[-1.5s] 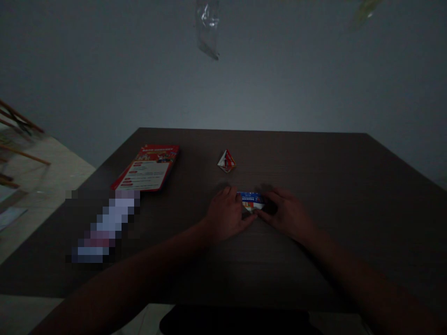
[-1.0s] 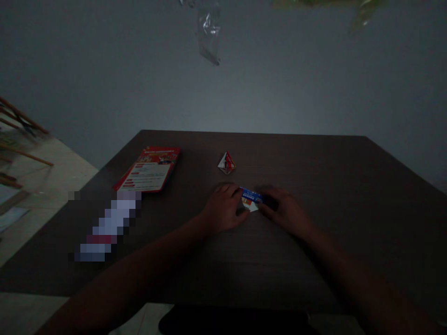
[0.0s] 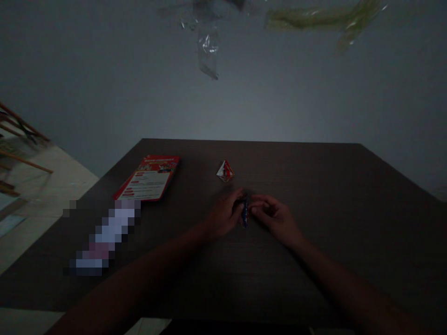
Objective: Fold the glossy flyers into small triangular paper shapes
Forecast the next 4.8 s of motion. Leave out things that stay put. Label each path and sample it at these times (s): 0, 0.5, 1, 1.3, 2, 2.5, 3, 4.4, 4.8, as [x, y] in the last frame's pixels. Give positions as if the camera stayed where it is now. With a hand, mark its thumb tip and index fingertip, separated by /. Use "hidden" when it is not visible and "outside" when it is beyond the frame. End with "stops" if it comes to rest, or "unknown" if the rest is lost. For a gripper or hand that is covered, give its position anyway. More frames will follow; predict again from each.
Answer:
folded blue multicolored flyer: [245, 211] [239, 225] [238, 221] [243, 219] [253, 210] [249, 218] [250, 220] [258, 227] [257, 217]
left hand: [242, 207]/[244, 190] [246, 204]/[250, 191] [244, 197]/[244, 188] [248, 203]/[249, 193] [253, 216]/[259, 200] [244, 216]/[252, 197] [243, 219]/[258, 200] [250, 231]/[261, 224] [253, 232]/[251, 223]
right hand: [253, 210]/[251, 200] [248, 215]/[254, 205] [242, 225]/[247, 216] [245, 217]/[248, 220] [257, 214]/[256, 209] [260, 215]/[255, 208] [254, 212]/[254, 210] [260, 216]/[254, 214] [256, 216]/[253, 211]

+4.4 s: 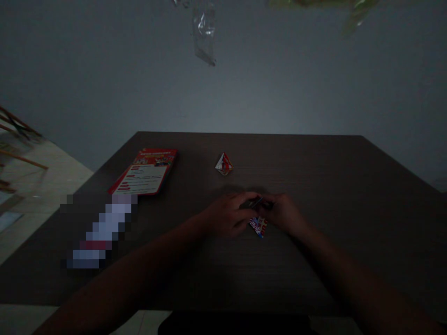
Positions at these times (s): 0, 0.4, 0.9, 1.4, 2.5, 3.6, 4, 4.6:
folded blue multicolored flyer: [258, 219] [257, 209] [248, 196] [247, 202] [247, 212] [247, 208] [256, 217] [260, 209]
left hand: [249, 223]/[261, 216] [252, 224]/[251, 215] [253, 209]/[246, 200] [251, 204]/[248, 192] [250, 197]/[250, 199] [247, 194]/[244, 197] [249, 205]/[244, 208] [250, 200]/[245, 204]
right hand: [260, 208]/[253, 206] [256, 207]/[252, 203] [258, 203]/[254, 200] [255, 204]/[254, 205] [255, 208]/[254, 209] [255, 206]/[254, 206] [263, 200]/[263, 197] [263, 195]/[262, 204]

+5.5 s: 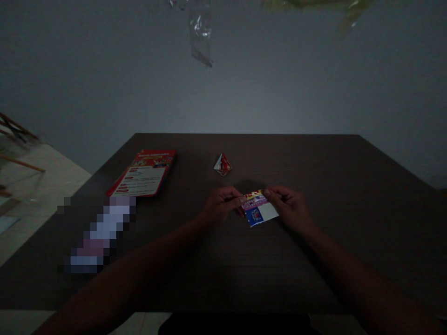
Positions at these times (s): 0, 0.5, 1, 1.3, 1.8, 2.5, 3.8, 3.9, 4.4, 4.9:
folded blue multicolored flyer: [259, 207] [257, 202] [260, 204] [264, 208] [255, 204] [257, 208] [249, 193] [249, 193] [255, 196] [256, 206]
left hand: [248, 199]/[244, 203] [245, 197]/[242, 200] [249, 215]/[251, 195] [254, 219]/[258, 211] [249, 201]/[248, 213] [254, 204]/[252, 216] [245, 191]/[246, 201] [245, 191]/[246, 201] [240, 200]/[241, 192] [247, 220]/[255, 208]
right hand: [265, 192]/[261, 198] [265, 193]/[262, 197] [264, 195]/[261, 200] [262, 205]/[261, 210] [265, 196]/[258, 204] [262, 199]/[258, 205] [255, 203]/[256, 204] [256, 201]/[258, 204] [266, 191]/[260, 189] [260, 196]/[255, 192]

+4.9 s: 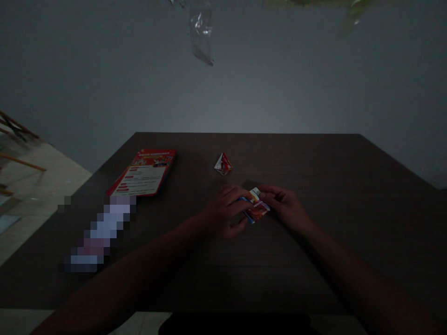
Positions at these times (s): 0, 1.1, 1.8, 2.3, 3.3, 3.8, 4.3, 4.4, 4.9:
folded blue multicolored flyer: [256, 206] [247, 212] stops
left hand: [247, 220]/[255, 209] [242, 217]/[240, 213] [235, 212]/[232, 214] [235, 211]/[230, 214] [246, 207]/[231, 206] [243, 209]/[231, 209] [243, 210]/[231, 211] [244, 210]/[231, 211] [235, 212]/[226, 212]
right hand: [260, 196]/[256, 192] [258, 216]/[251, 214] [257, 210]/[256, 212] [255, 206]/[257, 210] [253, 203]/[258, 207] [252, 204]/[258, 209] [250, 208]/[258, 212] stops

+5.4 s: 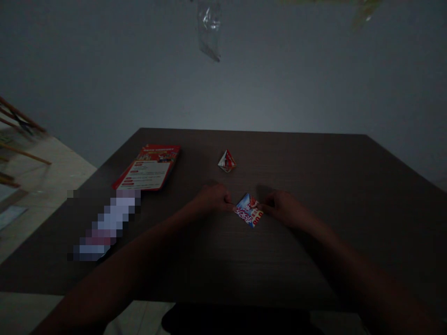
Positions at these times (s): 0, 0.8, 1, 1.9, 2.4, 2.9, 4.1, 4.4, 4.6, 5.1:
folded blue multicolored flyer: [249, 210] [252, 199] [253, 196] [253, 196] [254, 204] [253, 206] [254, 204] [254, 202] [258, 195] [257, 200]
left hand: [235, 209]/[228, 206] [242, 199]/[240, 197] [243, 193]/[241, 192] [257, 196]/[256, 194] [259, 202]/[256, 202] [258, 203]/[254, 204] [251, 195]/[252, 207] [246, 192]/[249, 194] [245, 201]/[252, 188] [250, 203]/[257, 196]
right hand: [259, 205]/[266, 211] [263, 201]/[259, 200] [269, 197]/[264, 193] [270, 197]/[267, 191] [261, 202]/[262, 207] [262, 204]/[266, 216] [265, 198]/[254, 205] unknown

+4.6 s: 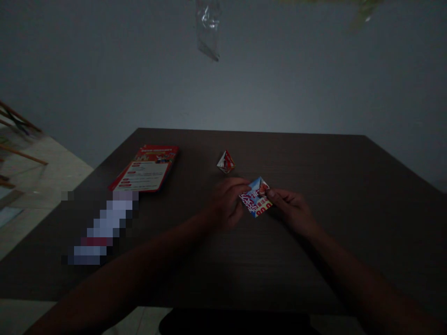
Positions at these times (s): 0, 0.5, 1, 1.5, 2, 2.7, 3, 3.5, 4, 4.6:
folded blue multicolored flyer: [257, 197] [257, 202] [257, 209] [254, 206] [257, 201] [250, 198] [256, 195] [261, 195] [261, 199] [257, 190]
left hand: [244, 203]/[252, 190] [249, 206]/[256, 198] [254, 215]/[259, 205] [253, 215]/[257, 202] [254, 207]/[254, 202] [251, 199]/[249, 199] [242, 193]/[243, 183] [246, 204]/[246, 195] [245, 205]/[245, 199] [245, 198]/[242, 197]
right hand: [269, 194]/[260, 199] [271, 195]/[261, 201] [262, 204]/[258, 196] [265, 203]/[262, 197] [265, 204]/[264, 199] [266, 206]/[258, 196] [268, 204]/[261, 194] [271, 202]/[267, 193] [271, 205]/[266, 196] [273, 199]/[270, 194]

